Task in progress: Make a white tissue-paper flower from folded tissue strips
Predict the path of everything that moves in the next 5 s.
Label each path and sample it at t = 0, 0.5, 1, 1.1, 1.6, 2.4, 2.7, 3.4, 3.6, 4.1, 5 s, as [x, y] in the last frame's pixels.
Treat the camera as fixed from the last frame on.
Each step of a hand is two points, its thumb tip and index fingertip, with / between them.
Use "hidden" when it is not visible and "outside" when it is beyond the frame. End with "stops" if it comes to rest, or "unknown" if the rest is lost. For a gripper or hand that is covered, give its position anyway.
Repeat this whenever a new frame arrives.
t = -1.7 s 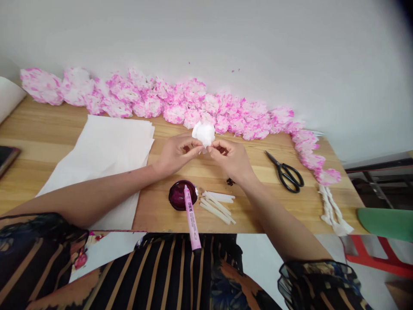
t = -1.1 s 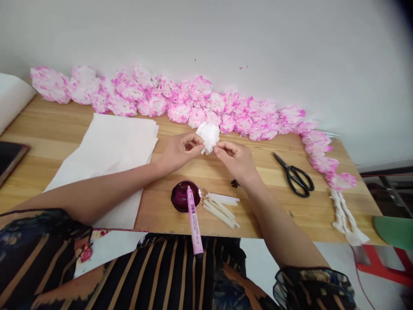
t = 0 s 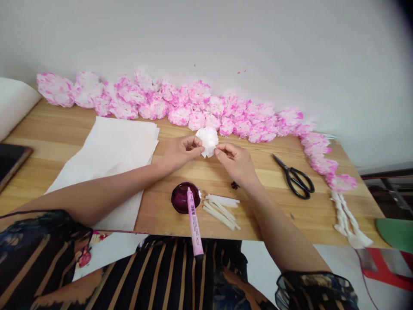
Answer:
white tissue-paper flower: [207, 140] [206, 140] [209, 139] [209, 138] [209, 143] [210, 149] [212, 154] [211, 147] [210, 148] [208, 143] [219, 136]
left hand: [205, 149]/[200, 150] [206, 147]/[203, 152] [205, 154]/[213, 152] [205, 154]/[213, 152] [208, 156]/[207, 152] [207, 157]/[209, 128] [207, 160]/[215, 135] [211, 154]/[209, 127] [212, 155]/[210, 128] [208, 148]/[205, 123] [210, 146]/[205, 152]
right hand: [215, 151]/[211, 154] [215, 153]/[213, 155] [216, 152]/[214, 133] [218, 151]/[214, 132] [216, 148]/[213, 134] [214, 149]/[214, 133] [221, 143]/[220, 131] [211, 150]/[216, 129] [210, 151]/[214, 129] [213, 151]/[223, 121] [222, 143]/[232, 125]

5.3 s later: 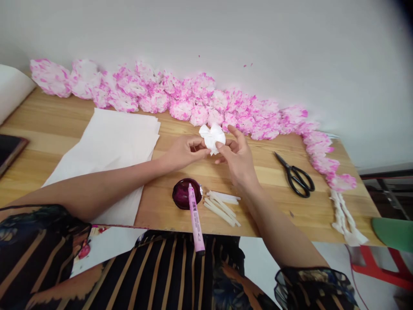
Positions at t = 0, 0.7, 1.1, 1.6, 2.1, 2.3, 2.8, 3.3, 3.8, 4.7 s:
right hand: [216, 142]/[227, 125] [213, 151]/[209, 151] [213, 151]/[209, 151] [214, 152]/[209, 155] stops

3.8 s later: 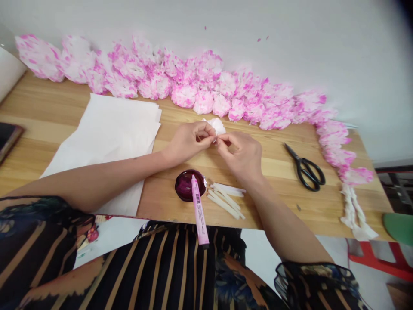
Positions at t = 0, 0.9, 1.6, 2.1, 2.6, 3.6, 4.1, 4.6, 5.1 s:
white tissue-paper flower: [216, 128] [216, 128] [216, 129] [216, 129] [219, 126] [216, 131] [219, 133] [220, 139] [217, 130]
left hand: [215, 140]/[213, 141] [214, 140]/[213, 141] [214, 140]/[213, 142] [216, 140]/[214, 141] [210, 132]/[209, 134] [211, 137]/[210, 139] [213, 140]/[211, 143] [215, 146]/[214, 151] [215, 134]/[214, 142]
right hand: [219, 140]/[216, 145] [219, 140]/[215, 145] [220, 140]/[215, 143] [221, 140]/[216, 143] [232, 131]/[228, 131] [223, 167]/[207, 166] [243, 160]/[244, 177] [223, 135]/[221, 138] [220, 139]/[212, 134]

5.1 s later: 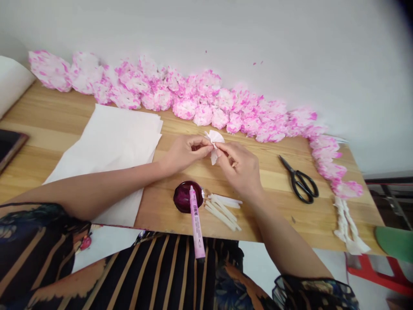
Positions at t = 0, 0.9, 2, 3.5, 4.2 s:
right hand: [218, 152]/[210, 147] [217, 153]/[209, 148] [218, 154]/[213, 156] [218, 151]/[216, 154] [221, 145]/[217, 147]

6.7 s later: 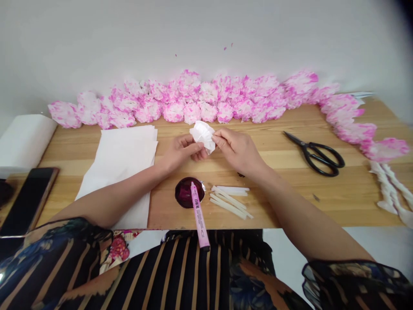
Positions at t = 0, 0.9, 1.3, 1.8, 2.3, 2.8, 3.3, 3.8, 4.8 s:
left hand: [208, 144]/[205, 151] [207, 143]/[202, 151] [208, 144]/[203, 149] [205, 139]/[201, 148] [204, 140]/[201, 148] [202, 138]/[199, 146] [210, 151]/[205, 153] [205, 138]/[197, 140] [205, 145]/[204, 145]
right hand: [213, 138]/[214, 147] [214, 143]/[213, 145] [211, 146]/[209, 148] [208, 146]/[215, 154] [213, 141]/[214, 146] [212, 149]/[213, 151] [210, 144]/[209, 144] stops

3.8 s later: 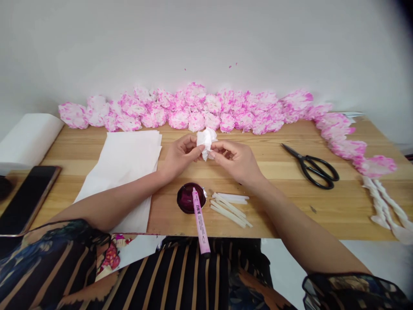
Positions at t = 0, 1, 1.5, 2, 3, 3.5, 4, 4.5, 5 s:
left hand: [209, 146]/[201, 147] [208, 153]/[208, 152] [203, 148]/[203, 145] [203, 149]/[206, 147] [202, 151]/[207, 156] [209, 153]/[211, 157] [209, 153]/[207, 158] stops

